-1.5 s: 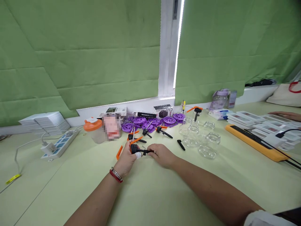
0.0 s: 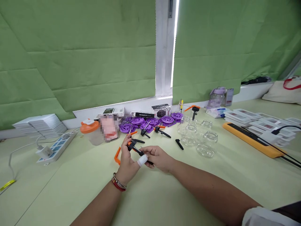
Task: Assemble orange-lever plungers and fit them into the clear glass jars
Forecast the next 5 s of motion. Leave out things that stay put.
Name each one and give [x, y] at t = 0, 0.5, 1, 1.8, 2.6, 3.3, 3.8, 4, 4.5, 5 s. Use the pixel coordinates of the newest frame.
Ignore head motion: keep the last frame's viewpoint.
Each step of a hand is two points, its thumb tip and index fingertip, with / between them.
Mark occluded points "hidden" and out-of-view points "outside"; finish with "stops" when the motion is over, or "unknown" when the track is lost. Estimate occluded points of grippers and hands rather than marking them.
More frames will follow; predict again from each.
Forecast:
black pump head with orange lever: [131, 145] [137, 148] [139, 147] [140, 151] [143, 171] [141, 170] stops
left hand: [145, 156]/[133, 140] [150, 169]/[135, 137] [151, 166]/[140, 139] [150, 169]/[142, 141] [145, 171]/[148, 159] [143, 159]/[149, 158] [143, 159]/[149, 159] [142, 159]/[149, 159] [143, 159]/[147, 163] [144, 160]/[147, 162]
right hand: [142, 156]/[137, 154] [143, 156]/[141, 160] [143, 157]/[139, 158] [142, 160]/[140, 161] unknown

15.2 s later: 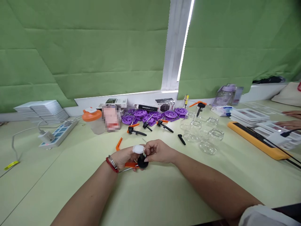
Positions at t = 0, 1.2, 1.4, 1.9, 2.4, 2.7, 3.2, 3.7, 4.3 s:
black pump head with orange lever: [142, 162] [141, 162] [141, 163] [141, 162] [142, 160] [143, 141] [150, 125] [150, 127] hidden
black plastic nozzle: hidden hidden hidden hidden hidden [149, 159] [156, 128] [156, 130] hidden
orange lever: [119, 144] [119, 144] [119, 144] [119, 144] [119, 144] [119, 144] [120, 141] [120, 139] [125, 140]
left hand: [145, 150]/[151, 152] [145, 148]/[151, 153] [145, 148]/[151, 153] [144, 148]/[151, 154] [141, 147]/[150, 151] [154, 167]/[145, 134] [132, 140]/[121, 125] [122, 140]/[113, 128] [126, 142]/[122, 131]
right hand: [146, 164]/[147, 155] [145, 163]/[146, 156] [145, 163]/[146, 156] [145, 163]/[146, 155] [144, 150]/[147, 152] [144, 149]/[151, 156] [159, 130]/[159, 131] [161, 130]/[159, 131] [148, 128]/[147, 129]

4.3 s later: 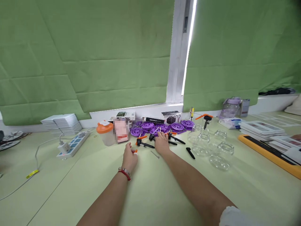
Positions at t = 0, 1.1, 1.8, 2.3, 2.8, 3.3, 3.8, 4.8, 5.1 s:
orange lever: [135, 151] [140, 164] [176, 158] [176, 161] [170, 165] [159, 163] [150, 149] stops
black pump head with metal rod: [152, 137] [126, 148] [154, 155] [156, 159] [163, 164] [164, 167] [149, 155] [145, 153] [146, 154]
thin metal bolt: [155, 154] hidden hidden hidden hidden hidden hidden [150, 165] [150, 171]
left hand: [136, 154]/[131, 143] [131, 147]/[127, 142] [155, 159]/[153, 151] [160, 162]/[158, 155] [168, 170]/[165, 158] [160, 159]/[165, 159] [144, 146]/[148, 147] [141, 147]/[143, 147] [143, 147]/[145, 148]
right hand: [156, 141]/[155, 141] [146, 165]/[146, 165] [175, 148]/[171, 146] [173, 151]/[169, 147] [163, 163]/[163, 161] [162, 166]/[156, 164] [171, 150]/[167, 147] [156, 172]/[156, 173] [158, 174]/[154, 176]

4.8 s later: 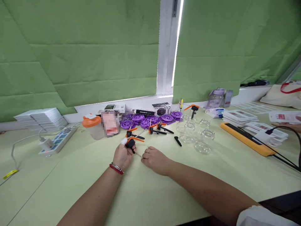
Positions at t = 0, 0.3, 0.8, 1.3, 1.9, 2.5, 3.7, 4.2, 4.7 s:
orange lever: [135, 139] [137, 140] [149, 148] [143, 149] [140, 144] [137, 140] [134, 137] stops
black pump head with metal rod: [131, 144] [132, 145] [143, 152] [144, 153] [144, 154] [136, 146] [133, 144] stops
black plastic nozzle: [178, 141] [178, 141] [178, 141] [178, 141] [178, 141] hidden [150, 149] stops
thin metal bolt: [139, 155] [138, 161] [146, 139] hidden hidden hidden hidden hidden hidden
left hand: [129, 139]/[131, 139] [131, 139]/[134, 139] [142, 144]/[147, 145] [142, 143]/[146, 147] [145, 147]/[148, 148] [141, 143]/[141, 142] [138, 143]/[136, 136] [139, 144]/[137, 136] [142, 148]/[138, 137]
right hand: [145, 161]/[145, 162] [146, 163]/[143, 165] [147, 133]/[146, 132] [142, 143]/[141, 142] [145, 155]/[139, 153] [174, 137]/[173, 137] [148, 149]/[148, 151] stops

